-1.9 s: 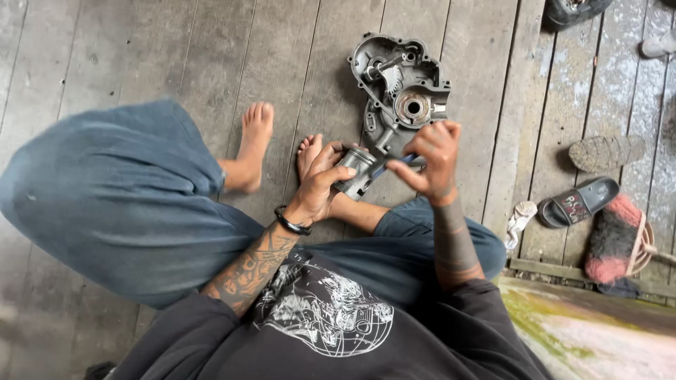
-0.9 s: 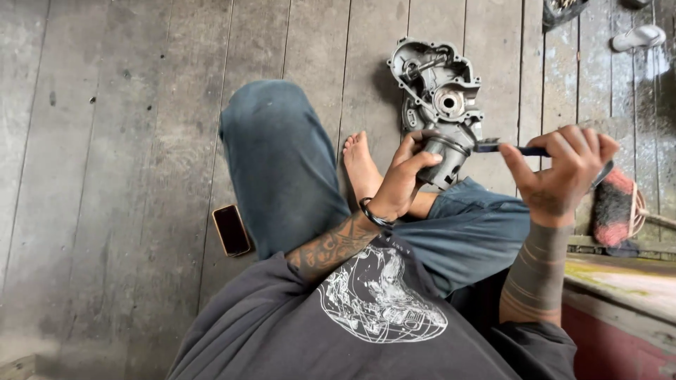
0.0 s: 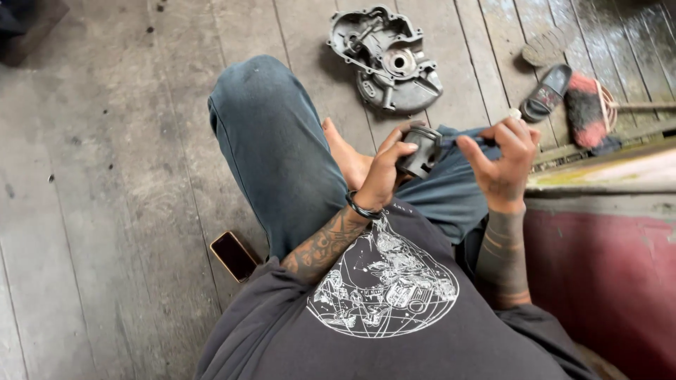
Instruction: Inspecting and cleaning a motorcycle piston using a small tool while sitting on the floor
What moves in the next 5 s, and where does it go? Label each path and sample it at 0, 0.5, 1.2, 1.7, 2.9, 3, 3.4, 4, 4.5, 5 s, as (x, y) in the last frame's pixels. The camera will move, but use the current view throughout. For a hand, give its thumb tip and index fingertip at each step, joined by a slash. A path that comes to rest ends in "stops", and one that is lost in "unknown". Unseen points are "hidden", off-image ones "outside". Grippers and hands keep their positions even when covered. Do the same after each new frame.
grey metal piston: (419, 151) (412, 162) (383, 163) (393, 166) (395, 166) (396, 167) (391, 168) (393, 172) (397, 170) (394, 166)
thin blue-handled tool: (484, 140) (474, 165) (424, 182) (428, 183) (427, 182) (448, 171) (426, 186) (450, 176) (447, 175) (443, 176)
left hand: (416, 145)/(421, 121) (403, 160)/(419, 137) (366, 148)/(384, 138) (382, 151)/(399, 142) (387, 152)/(409, 144) (387, 153)/(408, 144) (379, 155)/(406, 145) (381, 159)/(405, 147) (384, 156)/(406, 145) (381, 150)/(408, 144)
right hand: (457, 138)/(481, 142) (450, 161)/(476, 165) (398, 177)/(425, 174) (399, 181)/(424, 180) (405, 183)/(429, 185) (420, 168)/(443, 172) (402, 186)/(428, 186) (418, 174)/(441, 176) stops

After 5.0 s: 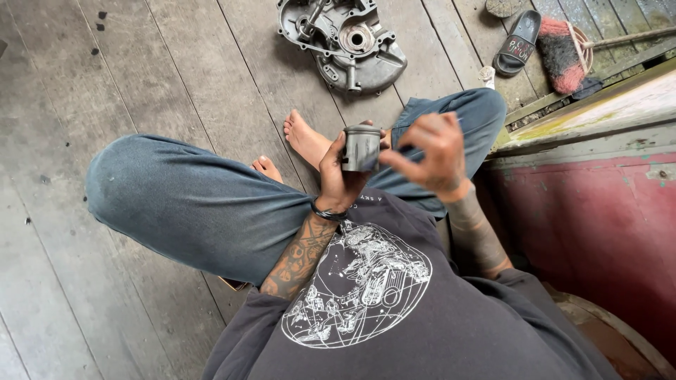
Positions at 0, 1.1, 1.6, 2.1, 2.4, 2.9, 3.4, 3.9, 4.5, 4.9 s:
thin blue-handled tool: (408, 151) (413, 143) (411, 140) (407, 151) (417, 137) (405, 154) (392, 164) (394, 162) (403, 155) (404, 147)
right hand: (377, 153)/(402, 149) (383, 149)/(410, 145) (384, 145)/(411, 141) (377, 155)/(402, 149) (389, 141)/(414, 136) (373, 159)/(399, 153) (365, 173)/(389, 162) (366, 173)/(391, 165) (372, 164)/(395, 154) (376, 158)/(399, 150)

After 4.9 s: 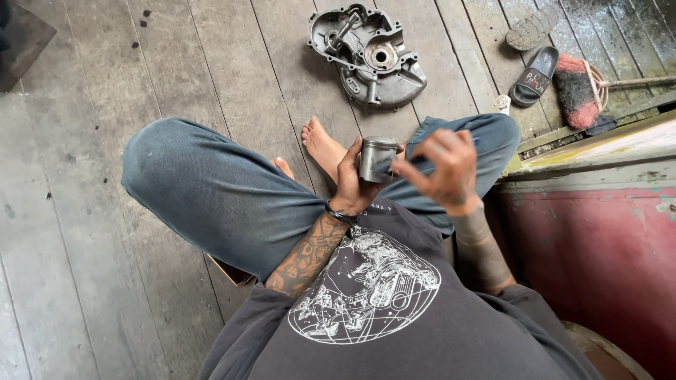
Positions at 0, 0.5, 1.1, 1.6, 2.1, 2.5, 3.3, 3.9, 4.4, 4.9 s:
thin blue-handled tool: (420, 156) (426, 152) (413, 167) (428, 153) (427, 152) (410, 168) (410, 165) (409, 169) (415, 167) (421, 160)
left hand: (362, 138)/(393, 142) (359, 137)/(391, 140) (356, 138)/(390, 140) (359, 137)/(394, 141) (358, 137)/(394, 142) (362, 138)/(391, 143) (358, 138)/(377, 140) (362, 137)/(390, 143) stops
right hand: (392, 164)/(415, 159) (398, 153)/(424, 154) (388, 174)/(411, 169) (402, 155)/(426, 153) (401, 156)/(424, 154) (382, 177)/(405, 171) (387, 173)/(409, 168) (377, 178)/(399, 173) (388, 171)/(409, 170) (391, 164)/(413, 162)

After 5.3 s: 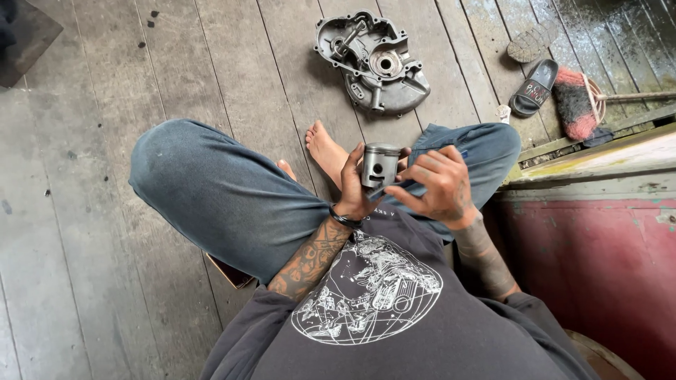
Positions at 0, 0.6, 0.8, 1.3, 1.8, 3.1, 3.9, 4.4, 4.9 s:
thin blue-handled tool: (413, 177) (415, 173) (409, 171) (428, 156) (415, 167) (421, 156) (415, 166) (427, 154) (421, 157)
left hand: (366, 145)/(394, 149) (375, 143)/(389, 150) (370, 146)/(383, 152) (367, 145)/(378, 149) (370, 143)/(381, 149) (370, 146)/(377, 152) stops
right hand: (387, 183)/(407, 178) (389, 176)/(410, 174) (382, 181)/(402, 178) (405, 156)/(424, 155) (386, 172)/(405, 169) (396, 158)/(409, 158) (386, 167)/(401, 166) (402, 152)/(414, 151) (399, 153)/(409, 156)

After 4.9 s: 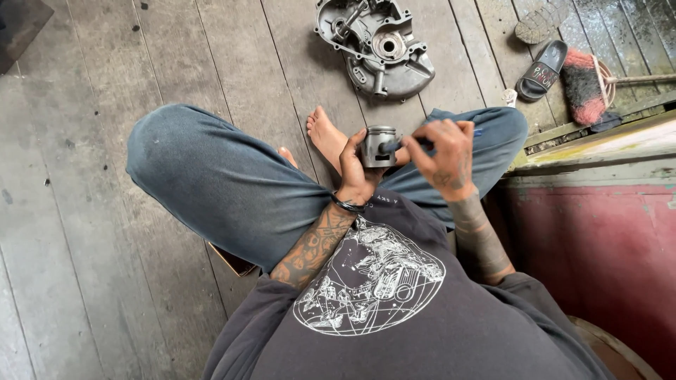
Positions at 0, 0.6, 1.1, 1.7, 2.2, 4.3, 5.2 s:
grey metal piston: (380, 147) (379, 148) (383, 151) (397, 152) (378, 171) (426, 174) (398, 162)
thin blue-handled tool: (426, 141) (421, 151) (426, 149) (431, 153) (424, 159) (471, 161) (450, 145)
left hand: (366, 131)/(376, 135) (364, 126)/(381, 133) (369, 132)/(383, 137) (382, 130)/(400, 134) (364, 148)/(383, 156) (405, 162)/(409, 144) (382, 143)/(394, 140)
right hand: (402, 137)/(413, 140) (395, 151)/(408, 153) (398, 149)/(410, 151) (401, 152)/(419, 153) (401, 161)/(423, 160) (468, 150)/(480, 151) (447, 130)/(468, 149)

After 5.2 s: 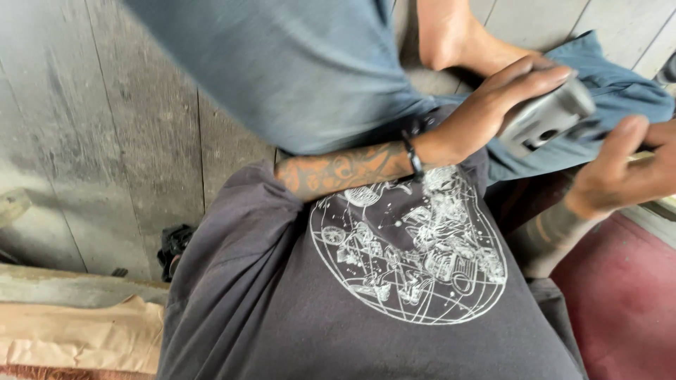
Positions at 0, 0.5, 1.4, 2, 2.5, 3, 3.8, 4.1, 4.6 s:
grey metal piston: (546, 116) (507, 114) (490, 90) (482, 91) (485, 99) (480, 91) (491, 99) (477, 95) (485, 93)
thin blue-handled tool: (618, 133) (568, 137) (563, 125) (599, 120) (589, 127) (580, 139) (581, 122) (564, 127) (587, 127)
left hand: (555, 76)/(569, 79) (543, 79)/(545, 75) (508, 53)/(503, 69) (493, 51)/(506, 66) (500, 59)/(512, 69) (491, 51)/(504, 62) (507, 66)/(503, 75) (495, 56)/(501, 68) (500, 56)/(506, 68)
right hand: (645, 116)/(629, 150) (533, 121)/(544, 138) (540, 100)/(538, 128) (574, 86)/(567, 115) (578, 96)/(568, 122) (543, 118)/(541, 137) (573, 92)/(562, 122) (541, 100)/(536, 126) (569, 97)/(564, 120)

